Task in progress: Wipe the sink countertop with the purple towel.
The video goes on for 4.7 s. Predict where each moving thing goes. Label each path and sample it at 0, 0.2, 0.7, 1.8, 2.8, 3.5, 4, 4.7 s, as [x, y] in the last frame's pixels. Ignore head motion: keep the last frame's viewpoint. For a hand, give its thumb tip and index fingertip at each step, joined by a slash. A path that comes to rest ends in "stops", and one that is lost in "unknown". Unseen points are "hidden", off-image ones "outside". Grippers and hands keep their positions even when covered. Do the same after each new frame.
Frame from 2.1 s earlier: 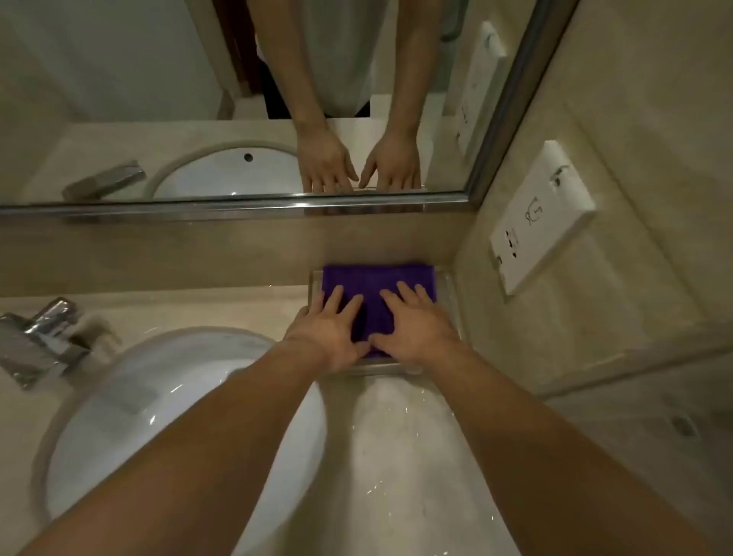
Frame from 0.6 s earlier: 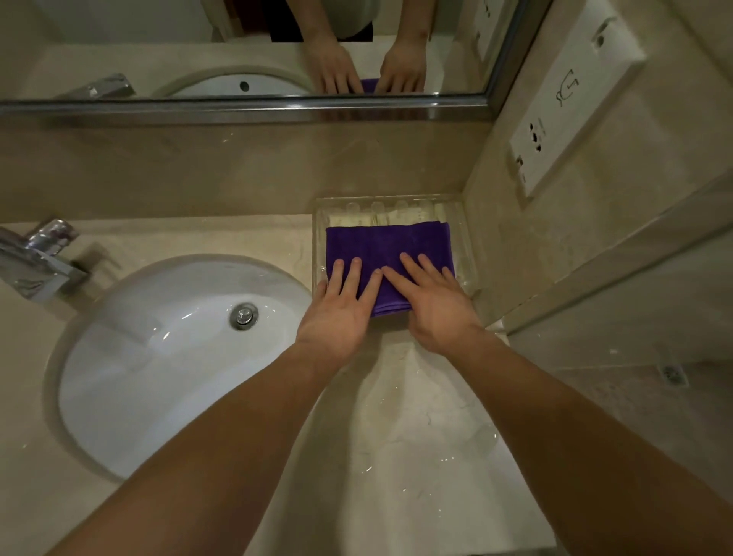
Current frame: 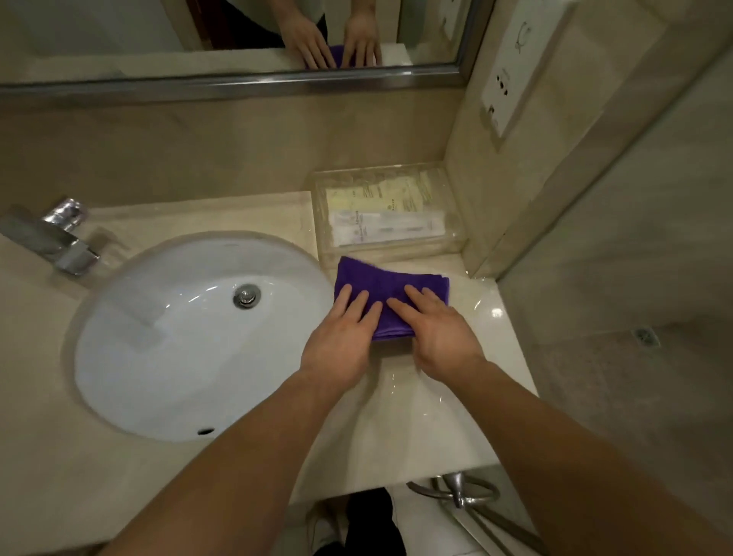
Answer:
purple towel: [388, 302] [391, 325] [396, 357] [395, 306] [392, 282] [396, 296] [416, 309] [466, 320]
left hand: [359, 337]/[377, 289] [358, 365]/[376, 322] [389, 374]/[380, 353] [390, 302]/[379, 270] [386, 280]/[377, 251] [391, 294]/[379, 265] [412, 305]/[400, 272] [469, 317]/[456, 281]
right hand: [414, 334]/[391, 291] [411, 362]/[391, 318] [411, 396]/[401, 353] [403, 299]/[407, 270] [401, 275]/[403, 248] [404, 290]/[405, 262] [426, 305]/[425, 274] [477, 319]/[480, 287]

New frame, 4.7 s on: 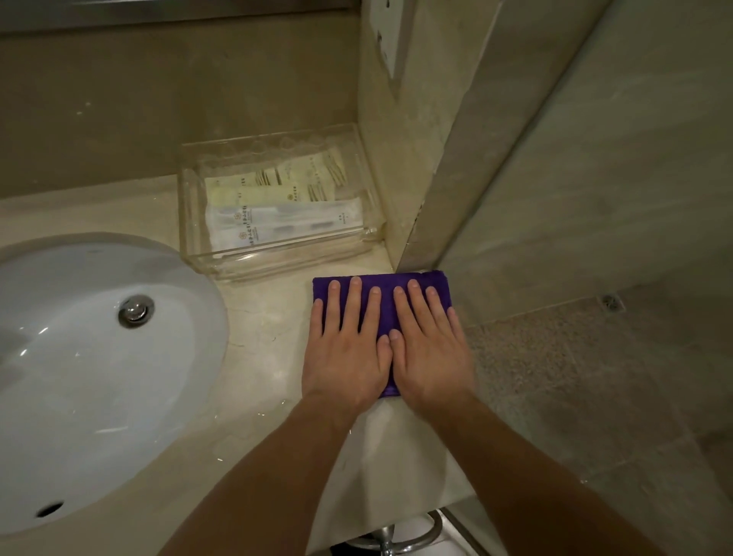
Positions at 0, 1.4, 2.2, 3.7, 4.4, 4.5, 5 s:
purple towel: [385, 332] [384, 303] [378, 338] [398, 421] [403, 454] stops
left hand: [386, 330]/[371, 282] [383, 303]/[386, 253] [373, 334]/[357, 287] [398, 419]/[381, 364] [403, 452]/[383, 395] stops
right hand: [399, 329]/[404, 287] [391, 310]/[403, 275] [388, 332]/[386, 289] [413, 420]/[411, 370] [418, 453]/[414, 398] stops

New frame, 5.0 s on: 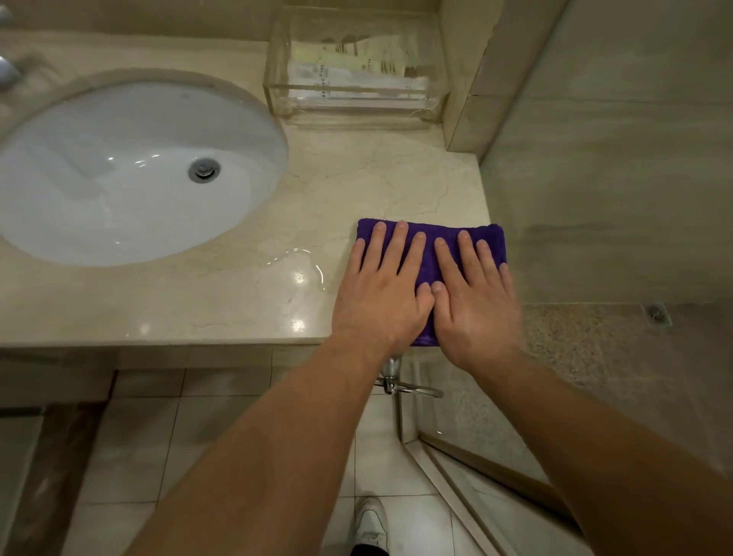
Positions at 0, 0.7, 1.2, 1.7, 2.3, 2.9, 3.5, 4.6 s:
purple towel: [429, 282] [419, 285] [384, 286] [351, 284] [312, 288] [272, 298] [206, 310] [251, 307]
left hand: [425, 277]/[416, 226] [416, 279]/[409, 230] [379, 277]/[374, 228] [344, 276]/[338, 228] [305, 279]/[296, 231] [263, 290]/[252, 240] [195, 302]/[183, 251] [253, 295]/[246, 251]
right hand: [441, 280]/[444, 237] [429, 282]/[437, 239] [393, 280]/[402, 237] [358, 280]/[368, 235] [319, 283]/[328, 237] [276, 292]/[285, 244] [208, 302]/[218, 252] [260, 306]/[265, 258]

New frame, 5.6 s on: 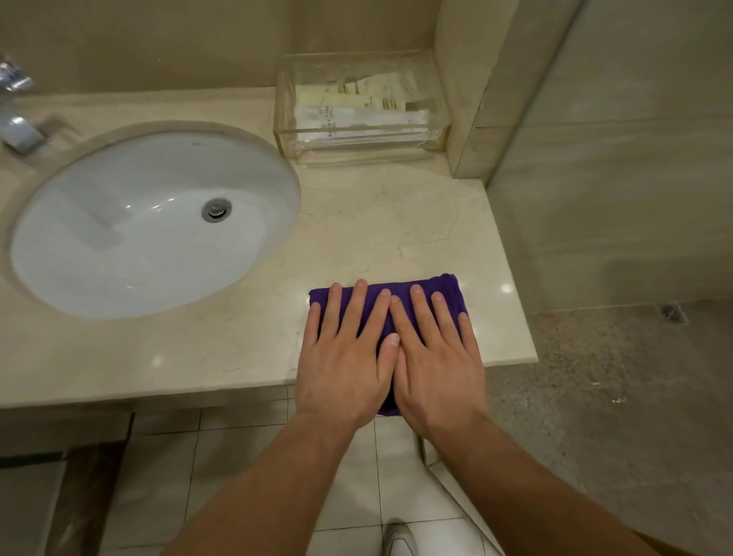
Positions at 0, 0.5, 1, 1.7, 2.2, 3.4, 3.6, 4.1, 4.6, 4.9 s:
purple towel: [387, 346] [373, 322] [351, 277] [344, 221] [338, 200] [333, 233] [333, 249] [349, 298] [380, 327] [443, 344]
left hand: [389, 332]/[377, 294] [364, 306]/[363, 269] [347, 257]/[350, 217] [337, 201]/[342, 165] [331, 178]/[338, 147] [327, 216]/[326, 181] [326, 233]/[325, 197] [345, 281]/[340, 240] [378, 312]/[369, 266] [446, 331]/[432, 284]
right hand: [398, 343]/[399, 299] [378, 314]/[385, 274] [356, 262]/[366, 221] [345, 205]/[357, 172] [341, 182]/[350, 151] [337, 218]/[342, 184] [337, 236]/[342, 200] [355, 286]/[357, 245] [388, 316]/[388, 271] [455, 338]/[451, 291]

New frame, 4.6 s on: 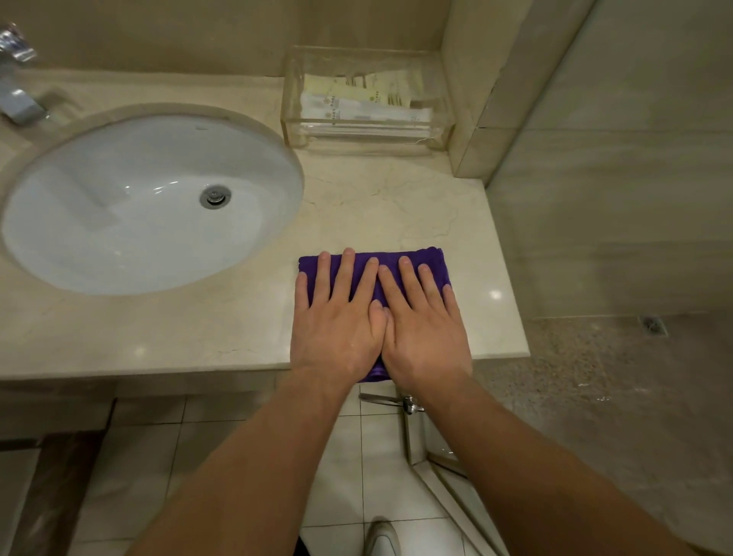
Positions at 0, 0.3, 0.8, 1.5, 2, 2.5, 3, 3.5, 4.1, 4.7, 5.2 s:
purple towel: [377, 314] [438, 333] [468, 339] [448, 283] [440, 236] [437, 214] [436, 229] [427, 276] [416, 310] [376, 314] [312, 314]
left hand: [376, 299]/[369, 255] [442, 320]/[429, 275] [471, 330]/[459, 292] [450, 260]/[445, 225] [442, 214]/[439, 183] [438, 191]/[439, 162] [437, 208]/[436, 175] [427, 255]/[424, 219] [416, 290]/[410, 248] [374, 295]/[373, 252] [302, 294]/[303, 251]
right hand: [386, 304]/[388, 260] [450, 327]/[447, 282] [481, 337]/[479, 293] [458, 266]/[464, 228] [448, 219]/[455, 189] [446, 194]/[453, 168] [443, 213]/[451, 185] [437, 262]/[443, 226] [425, 295]/[430, 255] [381, 303]/[391, 259] [311, 303]/[323, 256]

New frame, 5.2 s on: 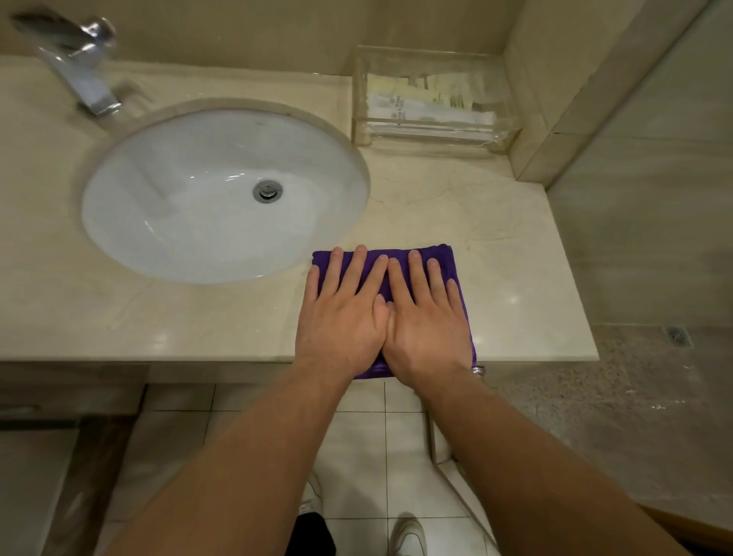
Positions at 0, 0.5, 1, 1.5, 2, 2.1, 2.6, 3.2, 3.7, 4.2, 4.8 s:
purple towel: [387, 310] [338, 311] [357, 314] [437, 321] [466, 326] [466, 321] [453, 280] [435, 216] [429, 187] [427, 183] [428, 219]
left hand: [379, 290]/[379, 248] [324, 294]/[323, 251] [353, 300]/[345, 257] [439, 308]/[425, 266] [467, 306]/[457, 263] [465, 301]/[454, 259] [453, 255]/[444, 218] [435, 191]/[427, 162] [426, 159]/[422, 135] [424, 156]/[422, 132] [425, 195]/[421, 165]
right hand: [386, 299]/[398, 254] [337, 302]/[345, 255] [361, 305]/[363, 257] [445, 315]/[448, 268] [484, 312]/[476, 274] [483, 307]/[477, 266] [467, 255]/[466, 220] [443, 194]/[447, 164] [439, 164]/[442, 137] [440, 162]/[442, 135] [438, 199]/[441, 169]

